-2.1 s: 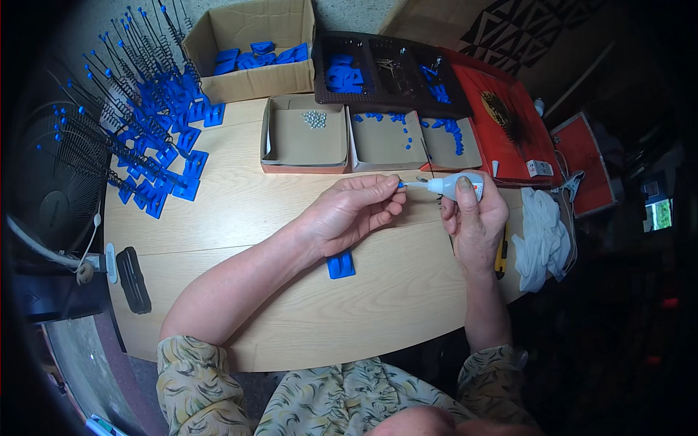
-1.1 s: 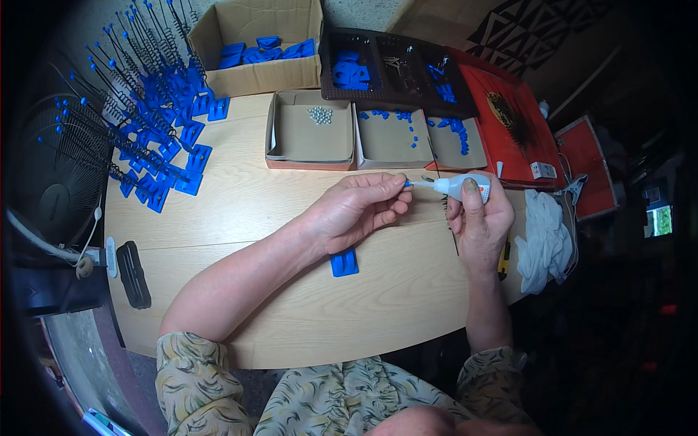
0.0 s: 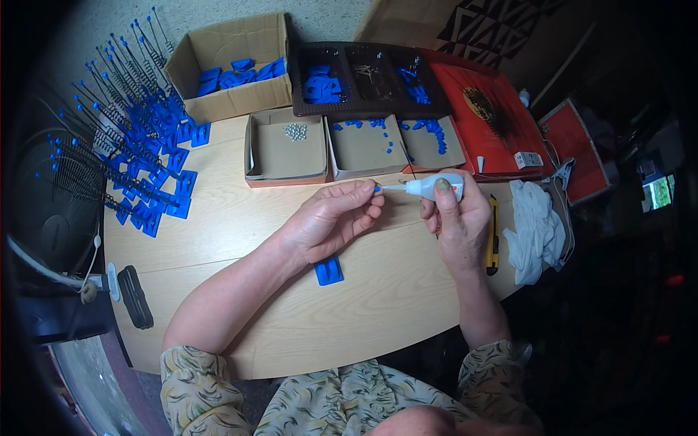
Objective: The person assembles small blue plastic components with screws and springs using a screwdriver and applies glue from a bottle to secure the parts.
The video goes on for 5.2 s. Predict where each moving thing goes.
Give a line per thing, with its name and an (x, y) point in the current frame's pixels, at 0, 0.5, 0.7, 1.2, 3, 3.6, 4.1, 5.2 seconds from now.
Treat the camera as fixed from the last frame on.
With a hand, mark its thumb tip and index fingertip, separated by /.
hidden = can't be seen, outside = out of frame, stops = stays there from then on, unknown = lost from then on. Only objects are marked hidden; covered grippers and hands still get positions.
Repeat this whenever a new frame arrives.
tiny blue tip cap: (377, 189) (377, 190) (377, 188) (377, 189) (353, 188) (353, 197) stops
black coiled spring wire: (422, 202) (422, 202) (422, 202) (422, 202) (448, 184) (471, 179) stops
left hand: (365, 183)/(375, 190) (365, 185)/(375, 192) (366, 185)/(376, 192) (365, 182)/(376, 191) (339, 183)/(350, 191) (341, 191)/(352, 200) (342, 192)/(353, 201) (347, 191)/(359, 201)
right hand: (444, 179)/(432, 182) (436, 185)/(429, 182) (437, 185)/(431, 182) (459, 176)/(440, 176) (433, 193)/(435, 180) (449, 179)/(440, 174) (445, 175)/(437, 170) (434, 178)/(435, 164)

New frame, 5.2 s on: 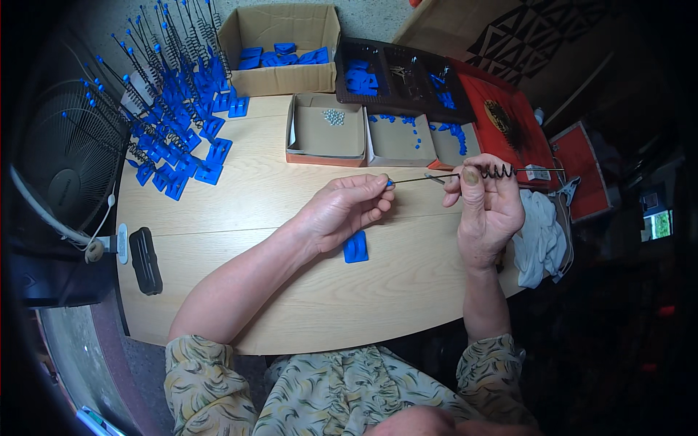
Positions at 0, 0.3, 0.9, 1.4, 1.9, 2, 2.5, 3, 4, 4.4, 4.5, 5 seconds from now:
tiny blue tip cap: (389, 182) (389, 182) (391, 184) (392, 185) (392, 185) (392, 185) (392, 186) (406, 178) (404, 180) stops
black coiled spring wire: (493, 171) (490, 169) (484, 167) (489, 167) (489, 165) (488, 165) (482, 165) (457, 144) (446, 146) stops
left hand: (380, 176)/(389, 187) (380, 176)/(389, 188) (381, 178)/(390, 188) (381, 178)/(390, 189) (382, 178)/(391, 189) (382, 178)/(391, 189) (382, 179)/(392, 189) (369, 188)/(363, 194) (361, 183)/(352, 185) stops
right hand: (466, 169)/(466, 158) (466, 168)/(464, 159) (449, 172)/(456, 161) (458, 171)/(460, 159) unknown

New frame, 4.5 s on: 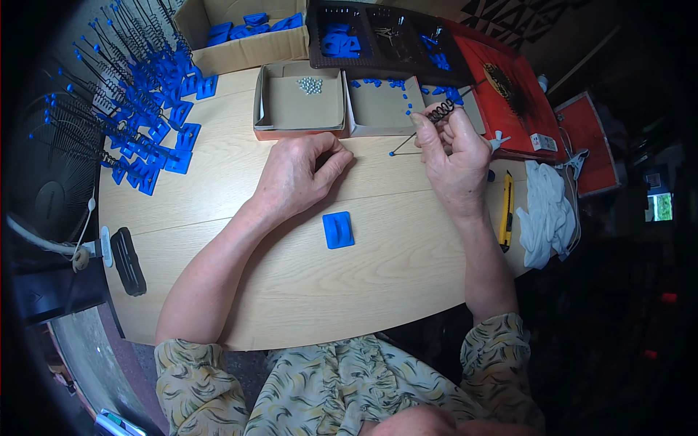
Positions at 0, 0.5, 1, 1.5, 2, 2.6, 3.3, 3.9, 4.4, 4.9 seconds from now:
tiny blue tip cap: (392, 154) (392, 155) (380, 173) (375, 176) (375, 176) (399, 151) stops
black coiled spring wire: (438, 111) (438, 110) (462, 133) (456, 135) (456, 138) (445, 108) (436, 104) stops
left hand: (346, 157)/(337, 159) (347, 159)/(340, 156) (377, 186)/(372, 171) (375, 183)/(367, 179) (373, 184)/(366, 180) (351, 163)/(343, 160) (353, 164)/(336, 164) stops
right hand: (414, 119)/(426, 125) (415, 118)/(423, 118) (430, 136)/(436, 135) (423, 141)/(428, 136) (423, 143)/(427, 135) (422, 113)/(434, 125) (414, 110)/(428, 121) stops

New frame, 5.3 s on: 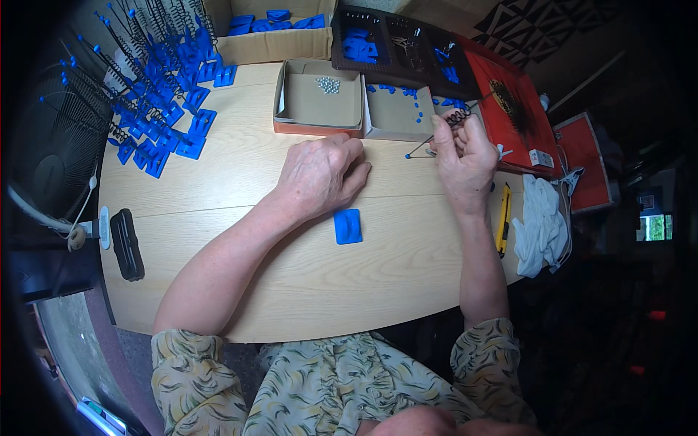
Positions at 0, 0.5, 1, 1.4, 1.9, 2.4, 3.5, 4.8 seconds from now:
tiny blue tip cap: (408, 156) (410, 157) (436, 102) (428, 97) (421, 92) (414, 93) (402, 93) (404, 92)
black coiled spring wire: (456, 117) (459, 115) (503, 138) (453, 171) (437, 171) (435, 162) (427, 160) (427, 166)
right hand: (431, 119)/(441, 130) (435, 120)/(445, 131) (486, 134)/(489, 114) (455, 165)/(446, 143) (447, 172)/(430, 151) (433, 171)/(442, 170) (428, 172)/(432, 168) (436, 176)/(422, 178)

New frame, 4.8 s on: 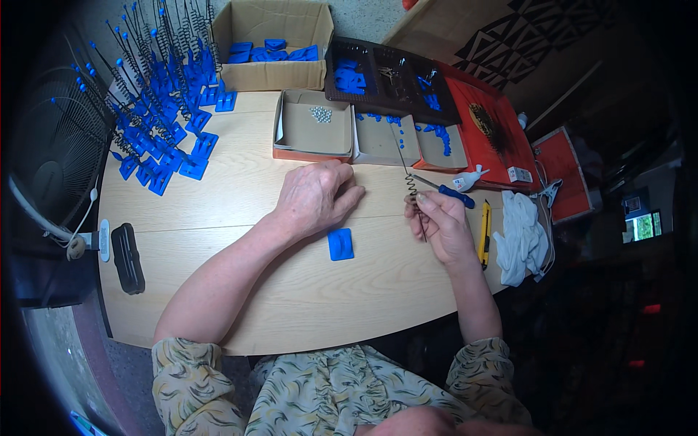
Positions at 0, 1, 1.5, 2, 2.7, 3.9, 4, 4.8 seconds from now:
tiny blue tip cap: (389, 120) (422, 110) hidden hidden hidden hidden hidden hidden
black coiled spring wire: (411, 187) (423, 184) (425, 183) (425, 181) (424, 182) (428, 187) stops
left hand: (356, 190)/(343, 185) (380, 199)/(379, 198) (363, 187)/(360, 184) (361, 183)/(355, 163) (332, 159)/(333, 154) (287, 192)/(290, 181) (286, 189)/(289, 180) (340, 256)/(336, 221)
right hand: (420, 197)/(407, 199) (421, 198)/(419, 196) stops

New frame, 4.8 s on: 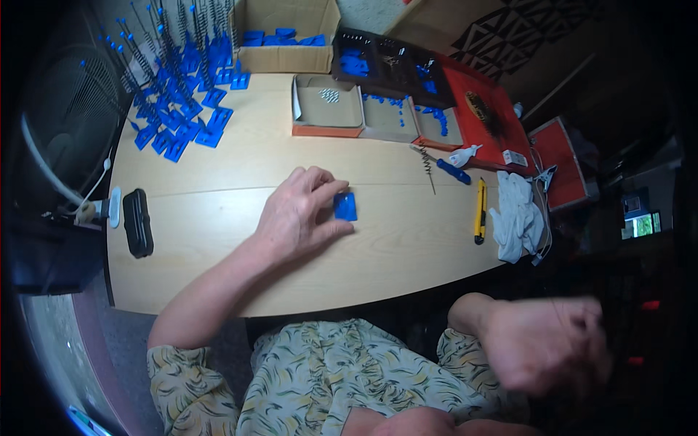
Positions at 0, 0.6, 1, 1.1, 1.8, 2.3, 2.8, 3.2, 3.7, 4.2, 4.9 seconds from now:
blue square plastic base: (345, 206) (329, 172) (318, 168) (315, 166) (306, 161) (304, 159) (298, 162) (329, 193) (334, 202) stops
small narrow blue plastic piece: hidden hidden hidden hidden hidden hidden hidden hidden hidden (425, 72) (386, 169)
left hand: (345, 221)/(341, 187) (315, 163)/(332, 173) (288, 150)/(326, 167) (284, 149)/(325, 164) (282, 149)/(322, 161) (278, 146)/(317, 160) (260, 144)/(304, 166) (325, 219)/(326, 184) (328, 229)/(333, 193) (325, 229)/(332, 187) (325, 224)/(329, 184)
right hand: (557, 382)/(576, 383) (445, 164)/(441, 149) (426, 157)/(420, 146) (435, 151)/(429, 139) (447, 122)/(439, 114) (484, 99)/(473, 89) (492, 98)/(484, 89) (457, 83)/(455, 80) (418, 82)/(421, 78) (431, 77)/(426, 75) (394, 171)/(386, 159)

